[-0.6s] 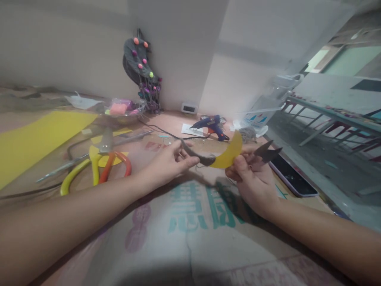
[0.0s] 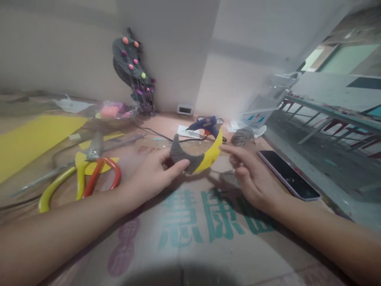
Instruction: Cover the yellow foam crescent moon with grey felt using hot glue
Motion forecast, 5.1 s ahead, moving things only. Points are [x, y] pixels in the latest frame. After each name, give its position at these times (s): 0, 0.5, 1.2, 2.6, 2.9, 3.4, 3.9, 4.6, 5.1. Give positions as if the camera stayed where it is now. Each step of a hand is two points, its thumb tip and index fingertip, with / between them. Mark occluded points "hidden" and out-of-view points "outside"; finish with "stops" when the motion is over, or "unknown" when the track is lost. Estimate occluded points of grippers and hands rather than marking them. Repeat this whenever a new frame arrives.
yellow foam crescent partly wrapped in grey yarn: [197, 162] [198, 169] [198, 174] [198, 174] [198, 176] stops
pink thread snips: [236, 160] [220, 170] [217, 170] [221, 168] [220, 170] stops
left hand: [189, 162]/[189, 161] [189, 168]/[186, 169] [191, 172]/[188, 172] [191, 170]/[187, 172] [192, 171]/[186, 172] [192, 171]/[188, 171] stops
right hand: [242, 165]/[224, 148] [225, 173]/[215, 163] [221, 172]/[216, 166] [224, 170]/[217, 164] [222, 172]/[217, 167] stops

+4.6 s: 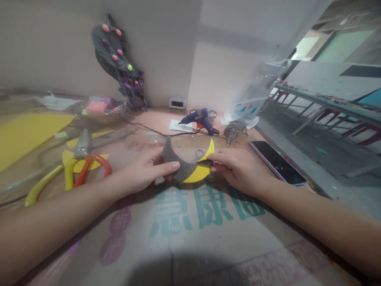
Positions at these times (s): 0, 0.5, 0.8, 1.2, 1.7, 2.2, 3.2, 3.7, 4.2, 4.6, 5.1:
pink thread snips: [210, 164] [212, 163] [210, 164] [208, 165] [216, 159] [209, 165] [207, 167] [208, 166] [208, 168] [211, 164] [211, 161]
right hand: [213, 163]/[207, 160] [213, 164]/[208, 159] [211, 166]/[206, 160] [211, 167]/[206, 162] [216, 163]/[210, 156] [209, 168]/[206, 162] [209, 168]/[205, 165] [208, 170]/[205, 163] [209, 169]/[206, 165] [211, 165]/[206, 161] [212, 162]/[207, 158]

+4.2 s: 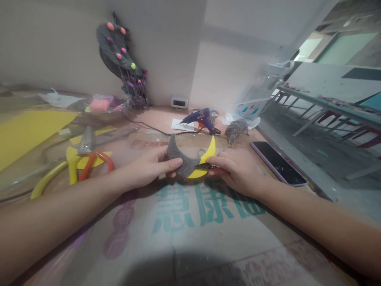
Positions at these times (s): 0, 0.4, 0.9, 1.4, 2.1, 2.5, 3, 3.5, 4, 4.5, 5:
right hand: [210, 168]/[208, 164] [213, 164]/[208, 160] [214, 162]/[209, 157] [213, 165]/[208, 160] [207, 169]/[203, 163] [207, 168]/[205, 164] stops

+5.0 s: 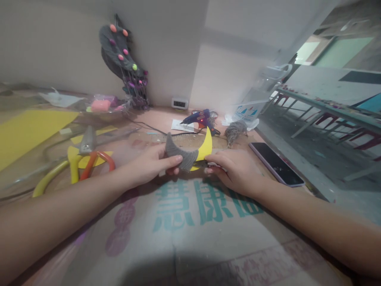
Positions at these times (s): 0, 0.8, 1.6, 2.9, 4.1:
yellow foam crescent partly wrapped in grey yarn: [190, 159] [186, 145] [187, 156] [178, 140] [172, 133]
pink thread snips: [207, 164] [210, 170] [202, 193] stops
blue hot glue gun: [200, 118] [200, 118] [200, 118] [200, 118] [211, 113]
left hand: [186, 158]/[181, 164] [179, 148]/[169, 156] [176, 150]/[175, 146] [173, 138]/[170, 147] [167, 134]/[166, 140]
right hand: [209, 165]/[206, 162] [209, 178]/[206, 167] [197, 158]/[199, 165] [202, 154]/[202, 155] [204, 122]/[204, 122]

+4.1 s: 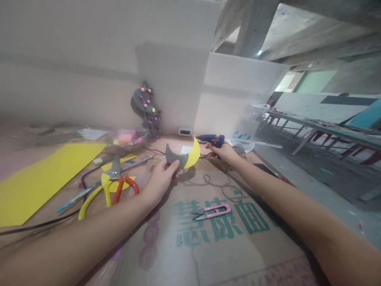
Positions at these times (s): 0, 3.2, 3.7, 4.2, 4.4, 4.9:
blue hot glue gun: [213, 141] hidden [217, 175] [218, 172] [218, 171] [219, 169]

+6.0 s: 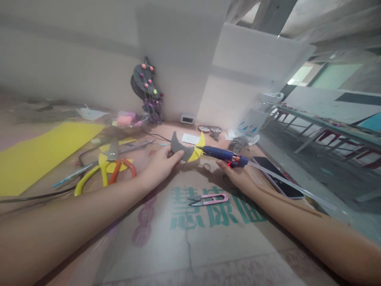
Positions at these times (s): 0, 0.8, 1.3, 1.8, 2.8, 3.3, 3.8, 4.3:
yellow foam crescent partly wrapped in grey yarn: [189, 153] [187, 149] [191, 151] [193, 151] [190, 153] [196, 160] [198, 166] [199, 166]
blue hot glue gun: [224, 157] [229, 159] [207, 128] [202, 133] stops
left hand: [185, 152]/[181, 158] [184, 149]/[179, 155] [186, 149]/[182, 157] [186, 149]/[183, 157] [186, 153]/[180, 141] [196, 175]/[194, 160] [196, 175]/[194, 165] [198, 175]/[192, 167]

